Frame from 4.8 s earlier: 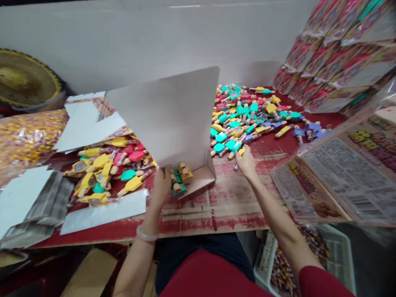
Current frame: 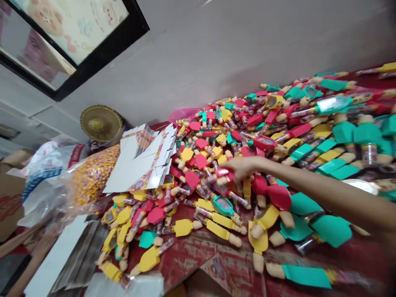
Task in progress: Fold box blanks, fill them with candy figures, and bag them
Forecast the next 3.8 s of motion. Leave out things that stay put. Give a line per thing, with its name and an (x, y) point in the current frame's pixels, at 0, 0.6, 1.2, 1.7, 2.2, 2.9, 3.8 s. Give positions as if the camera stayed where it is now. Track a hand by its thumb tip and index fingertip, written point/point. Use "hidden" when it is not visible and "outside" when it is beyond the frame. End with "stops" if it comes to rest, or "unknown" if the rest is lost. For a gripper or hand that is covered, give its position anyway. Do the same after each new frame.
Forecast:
printed cardboard candy box: hidden hidden (165, 277) (176, 267) (172, 272) (178, 260) (174, 255)
red candy figure: hidden hidden (211, 204) outside outside (204, 284) (200, 273)
right hand: (236, 185)/(218, 173) (187, 166)/(191, 151) (207, 216)/(204, 196) outside outside outside/(206, 283) (201, 291)/(201, 269)

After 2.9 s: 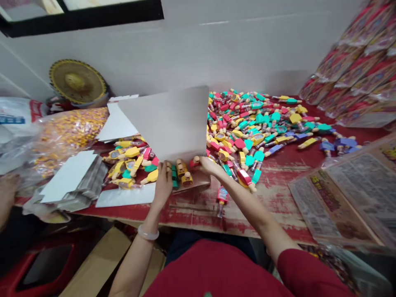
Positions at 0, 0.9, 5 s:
left hand: (170, 168)/(167, 159) (181, 172)/(182, 159) (193, 166)/(193, 162)

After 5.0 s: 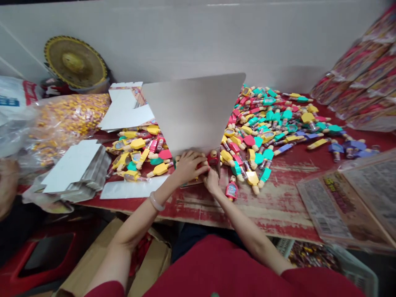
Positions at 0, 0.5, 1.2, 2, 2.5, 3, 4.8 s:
red candy figure: (231, 191) (231, 191) (231, 191) (231, 191) (231, 191) (231, 191) (226, 173)
red candy figure: (238, 159) (240, 159) (220, 166) hidden hidden hidden hidden
purple candy figure: (285, 148) (285, 148) (285, 148) (285, 148) (288, 147) (244, 171) (207, 174)
left hand: (205, 163)/(205, 158) (211, 164)/(214, 163) (211, 167)/(213, 158) (221, 175)/(221, 170) (221, 164)/(217, 168) (187, 156)/(185, 150) (181, 158)/(174, 157)

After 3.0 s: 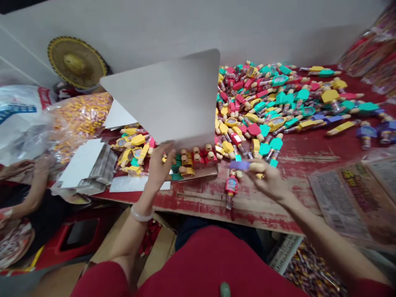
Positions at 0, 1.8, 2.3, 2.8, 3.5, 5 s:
printed cardboard candy box: (187, 138) (193, 141) (191, 142) (192, 145) (194, 159) (232, 180)
red candy figure: (231, 186) (224, 167) (216, 164) (215, 163) hidden hidden
purple candy figure: (241, 166) (202, 169) (202, 169) (202, 169) hidden hidden
left hand: (179, 153)/(178, 146) (177, 154)/(170, 152) (176, 154)/(170, 153) (142, 130)/(158, 127) (179, 176)/(177, 173) (214, 198)/(213, 184)
right hand: (250, 166)/(248, 165) (216, 164)/(222, 160) (214, 164)/(221, 159) (225, 151)/(222, 144) (224, 171)/(220, 169) (198, 152)/(205, 140)

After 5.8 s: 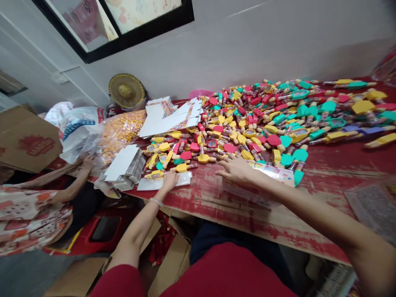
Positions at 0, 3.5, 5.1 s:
clear plastic bag: (164, 181) (268, 207) hidden
left hand: (178, 175)/(178, 177) (209, 144)/(200, 158) unknown
right hand: (216, 172)/(217, 163) (317, 159)/(319, 171) unknown

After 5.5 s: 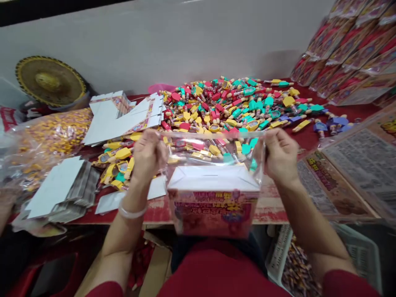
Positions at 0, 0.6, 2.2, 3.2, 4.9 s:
printed cardboard candy box: (213, 200) (204, 173) (204, 173) (208, 189) hidden
clear plastic bag: (213, 180) (206, 188) (205, 182) (207, 190) hidden
left hand: (163, 141)/(166, 150) (194, 221)/(190, 230) (167, 210)/(170, 201) (177, 201)/(179, 212) (158, 116)/(144, 114)
right hand: (261, 140)/(259, 152) (240, 223)/(241, 224) (265, 222)/(255, 209) (237, 200)/(239, 207) unknown

